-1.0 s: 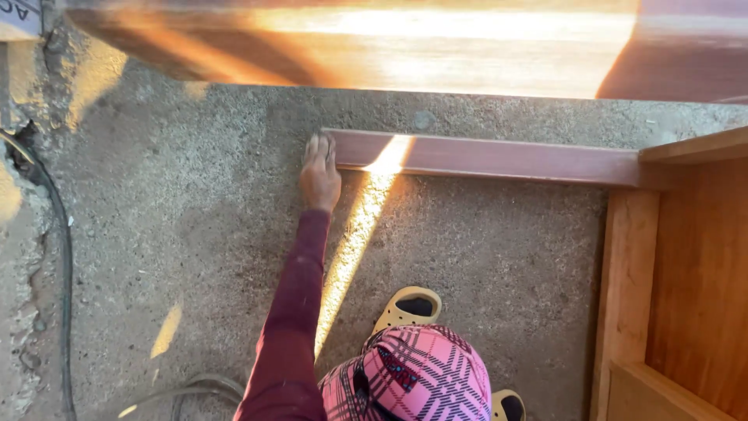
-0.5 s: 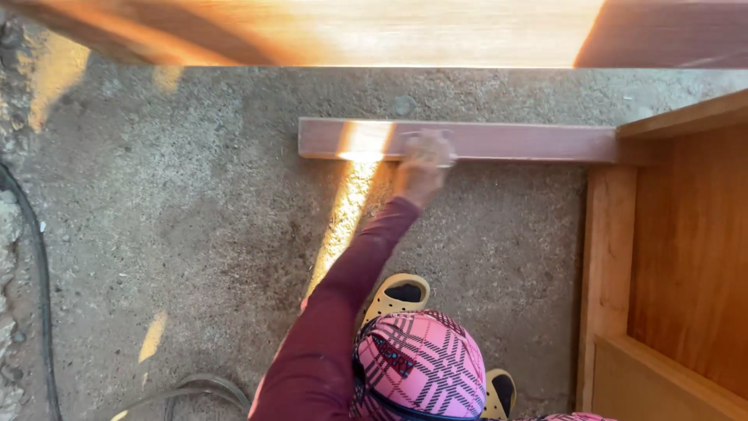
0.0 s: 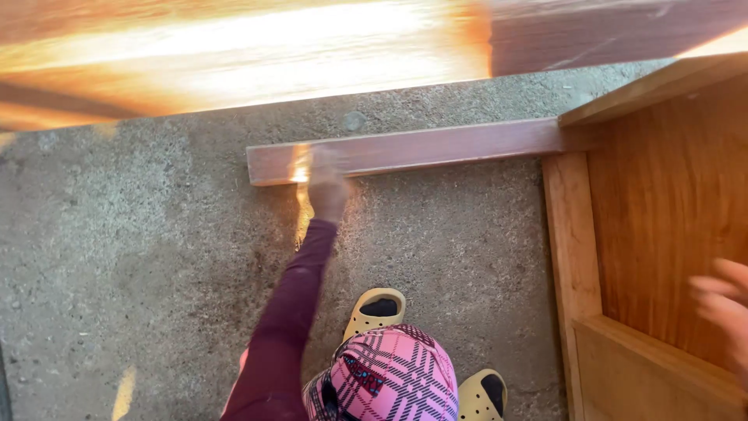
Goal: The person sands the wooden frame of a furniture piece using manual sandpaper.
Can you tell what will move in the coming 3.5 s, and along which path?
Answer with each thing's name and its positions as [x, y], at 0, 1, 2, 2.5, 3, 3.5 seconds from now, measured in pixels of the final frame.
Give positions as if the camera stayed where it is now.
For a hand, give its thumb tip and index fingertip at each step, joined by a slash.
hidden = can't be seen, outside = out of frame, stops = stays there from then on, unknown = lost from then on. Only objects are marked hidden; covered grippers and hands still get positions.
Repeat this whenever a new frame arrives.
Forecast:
small folded piece of sandpaper: [326, 157] [395, 131] [549, 89] [564, 97] [577, 94] [562, 88]
left hand: [334, 168]/[332, 149] [383, 153]/[406, 127] [552, 108]/[554, 96] [551, 106]/[563, 101] [564, 101]/[573, 93] [553, 90]/[566, 88]
right hand: [712, 295]/[725, 275] [540, 270]/[570, 254] [542, 270]/[574, 244] stops

